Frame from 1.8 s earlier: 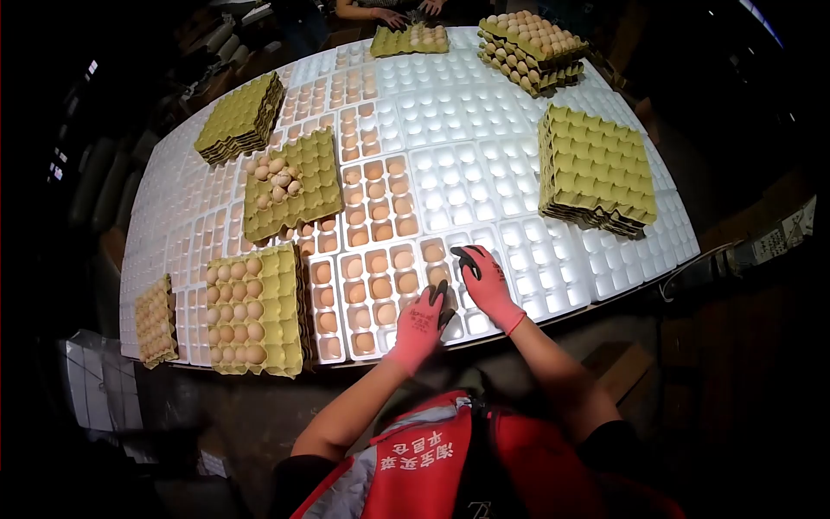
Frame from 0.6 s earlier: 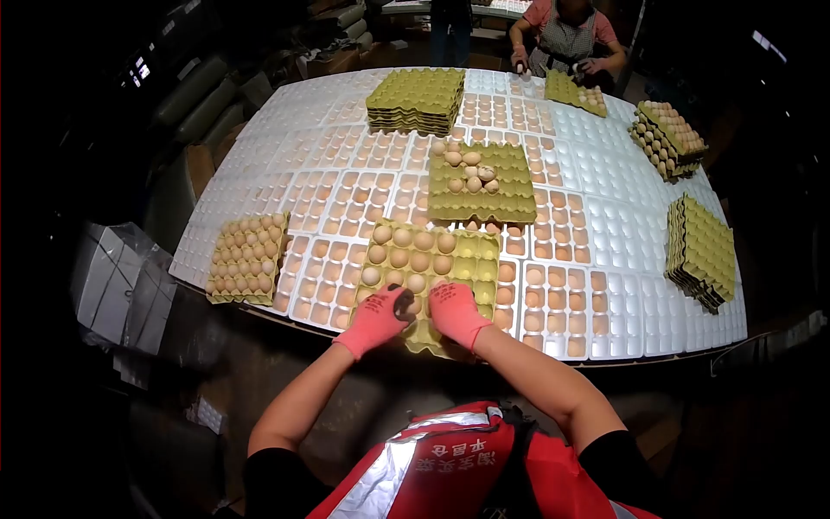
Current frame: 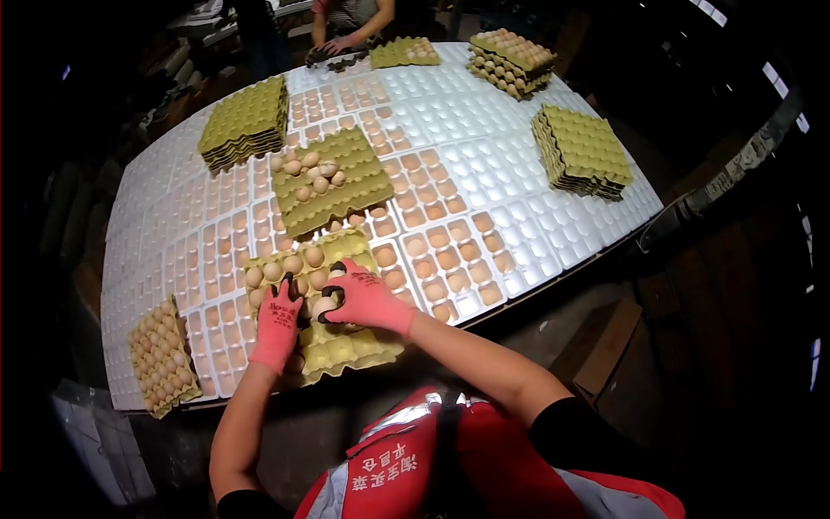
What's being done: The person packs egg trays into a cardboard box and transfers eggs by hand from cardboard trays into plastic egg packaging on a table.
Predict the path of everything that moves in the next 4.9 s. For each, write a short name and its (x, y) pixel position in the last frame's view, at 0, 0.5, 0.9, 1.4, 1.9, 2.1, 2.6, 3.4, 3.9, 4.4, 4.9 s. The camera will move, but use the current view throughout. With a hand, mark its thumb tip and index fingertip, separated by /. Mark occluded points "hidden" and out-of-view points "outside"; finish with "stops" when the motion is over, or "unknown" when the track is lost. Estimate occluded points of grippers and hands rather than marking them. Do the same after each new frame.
handful of brown eggs: (296, 311) (427, 284) (534, 256) hidden hidden hidden hidden hidden hidden hidden hidden
handful of brown eggs: (324, 308) (522, 275) (549, 259) (549, 259) hidden hidden hidden hidden hidden hidden hidden
handful of brown eggs: hidden hidden hidden hidden hidden hidden (289, 275) (266, 257) (499, 244) hidden hidden
handful of brown eggs: hidden hidden hidden hidden hidden hidden (314, 232) (408, 239) (527, 212) hidden hidden
left hand: (294, 321)/(299, 301) (424, 272)/(442, 272) (531, 262)/(529, 246) (514, 230)/(511, 209) (322, 291)/(320, 273) (321, 289)/(321, 273) (305, 295)/(299, 278) (262, 268)/(261, 251) (495, 243)/(491, 243) (552, 268)/(560, 251) (490, 204)/(479, 182)
right hand: (332, 315)/(332, 292) (513, 294)/(515, 275) (552, 264)/(552, 247) (560, 237)/(555, 223) (440, 256)/(425, 243) (376, 265)/(362, 256) (311, 234)/(310, 226) (420, 239)/(414, 228) (531, 218)/(531, 204) (572, 222)/(569, 212) (528, 207)/(523, 190)

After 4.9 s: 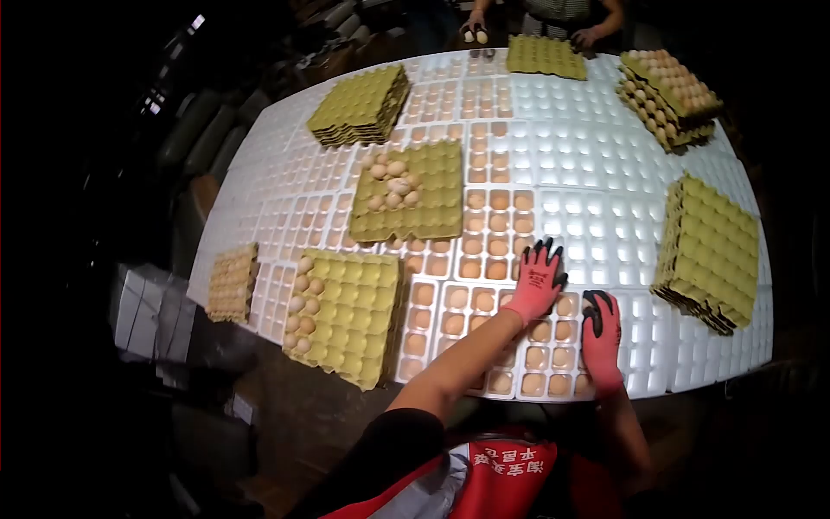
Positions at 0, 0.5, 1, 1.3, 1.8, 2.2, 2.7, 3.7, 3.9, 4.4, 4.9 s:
handful of brown eggs: hidden (284, 338) (252, 343) (278, 332) (292, 305) (331, 289) (551, 237) hidden hidden hidden hidden
handful of brown eggs: hidden (296, 297) (289, 302) (284, 287) (284, 315) (574, 268) (575, 221) hidden hidden hidden hidden
handful of brown eggs: hidden hidden hidden hidden hidden hidden hidden (290, 296) (279, 301) (288, 280) (590, 232)
handful of brown eggs: hidden hidden hidden hidden hidden hidden hidden (299, 272) (296, 276) (404, 244) (606, 247)
left hand: (558, 287)/(557, 256) (296, 359)/(298, 342) (261, 344)/(265, 335) (279, 348)/(282, 335) (285, 332)/(286, 317) (321, 262)/(350, 276) (548, 248)/(554, 224) (293, 315)/(295, 299) (275, 303)/(279, 294) (289, 286)/(285, 272) (583, 240)/(582, 227)
right hand: (585, 319)/(589, 296) (326, 310)/(315, 303) (298, 311)/(293, 298) (285, 304)/(283, 280) (291, 324)/(297, 309) (567, 269)/(585, 254) (575, 221)/(575, 205) (363, 253)/(351, 240) (299, 269)/(288, 265) (398, 253)/(414, 228) (614, 263)/(624, 248)

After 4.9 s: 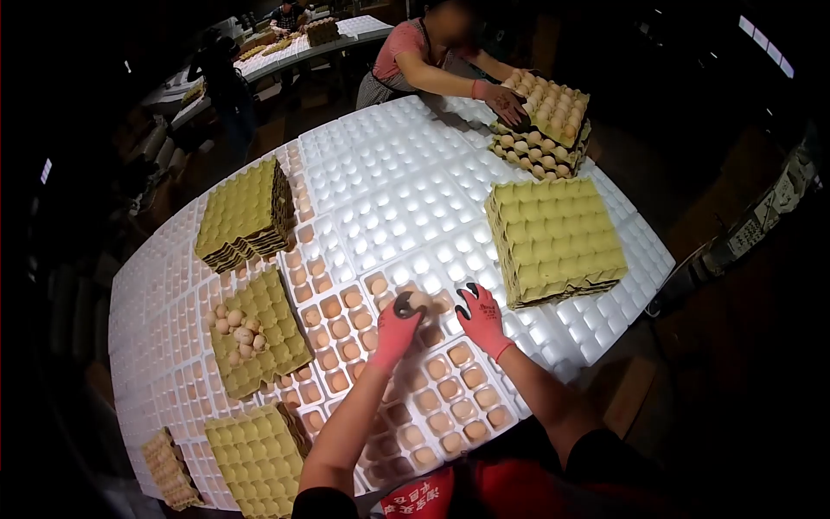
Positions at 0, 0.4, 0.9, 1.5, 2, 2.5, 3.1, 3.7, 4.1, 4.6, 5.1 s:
green cardboard egg tray stack: (257, 459) (257, 459) (257, 459) hidden hidden (187, 377) (175, 363) stops
stack of empty green egg trays: (555, 239) (555, 239) (545, 231) (236, 455) (259, 460) (149, 353) (157, 357) stops
yellow cardboard tray of eggs: (170, 470) (170, 470) (170, 470) (170, 470) (170, 470) (170, 470) (173, 470) (196, 471) (358, 448) (399, 399) (399, 399)
left hand: (415, 312)/(409, 300) (430, 269)/(422, 248) (491, 254)/(492, 250) (194, 497)/(199, 484) (214, 496)/(213, 482) (130, 415)/(131, 407) (154, 483)/(152, 477) (168, 484)/(165, 469) (294, 445)/(300, 444) (429, 465)/(428, 441) (424, 434)/(427, 420)
right hand: (458, 310)/(461, 291) (541, 296)/(545, 271) (619, 244)/(606, 239) (306, 498)/(298, 461) (292, 509)/(302, 486) (177, 405)/(175, 396) (180, 476)/(190, 464) (214, 499)/(232, 485) (410, 468)/(429, 455) (468, 453)/(465, 433) (465, 430)/(461, 408)

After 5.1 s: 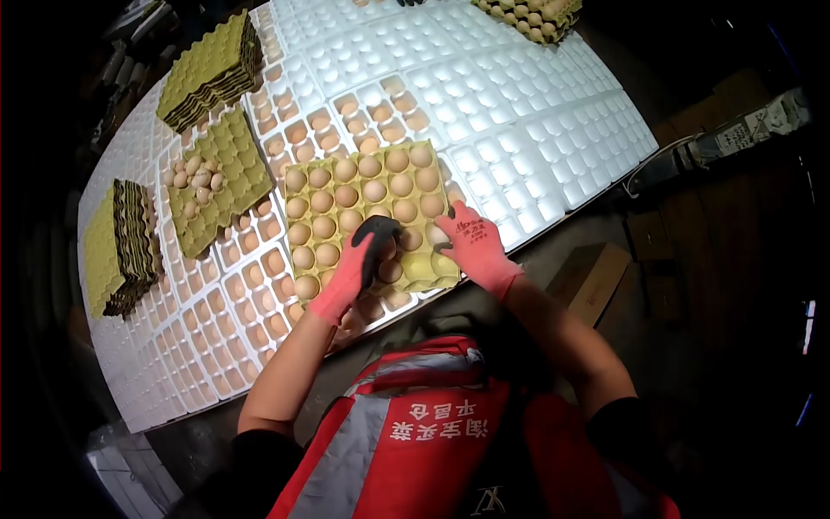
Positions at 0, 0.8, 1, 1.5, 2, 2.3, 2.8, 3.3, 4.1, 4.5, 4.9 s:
handful of brown eggs: (390, 265) (488, 220) (493, 189) hidden hidden hidden hidden hidden hidden hidden hidden
handful of brown eggs: (440, 235) (490, 144) (463, 153) (487, 155) (487, 155) hidden hidden hidden hidden hidden hidden
handful of brown eggs: hidden hidden hidden hidden (398, 200) (398, 163) (390, 143) (427, 93) (384, 77) hidden hidden
handful of brown eggs: hidden hidden hidden hidden (423, 173) (442, 139) (435, 133) (435, 112) (443, 111) (443, 111) hidden
handful of brown eggs: hidden hidden hidden hidden hidden hidden hidden hidden hidden (373, 266) (351, 275)
handful of brown eggs: hidden hidden hidden hidden hidden hidden hidden hidden hidden (364, 156) (382, 151)
left hand: (398, 243)/(401, 229) (481, 203)/(495, 213) (497, 191)/(486, 184) (492, 218)/(484, 192) (415, 207)/(401, 190) (403, 192)/(406, 175) (383, 155)/(386, 149) (425, 91)/(419, 96) (386, 85)/(376, 70) (387, 284)/(382, 255) (351, 277)/(345, 267)
right hand: (443, 254)/(439, 224) (492, 136)/(487, 120) (473, 150)/(466, 134) (495, 182)/(482, 158) (440, 186)/(437, 165) (446, 146)/(434, 122) (441, 133)/(438, 117) (444, 112)/(438, 90) (490, 105)/(480, 92) (391, 162)/(376, 165) (397, 163)/(378, 144)

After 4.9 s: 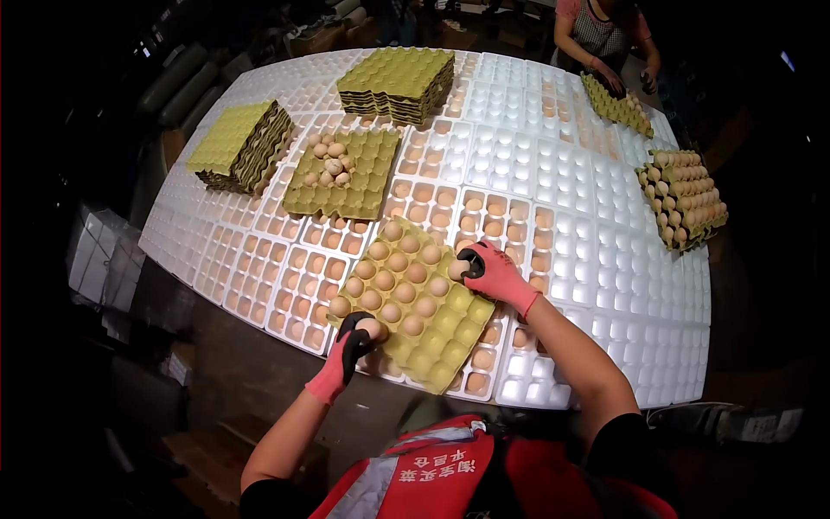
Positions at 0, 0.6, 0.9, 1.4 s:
handful of brown eggs: (370, 330) (404, 306) (427, 302) (565, 243)
handful of brown eggs: (460, 266) (436, 258) (563, 219) (592, 227)
left hand: (368, 331)/(371, 321) (406, 318)/(414, 294) (420, 312)/(425, 290) (562, 253)/(561, 236)
right hand: (465, 282)/(464, 257) (446, 289)/(437, 278) (551, 229)/(561, 218) (596, 253)/(601, 242)

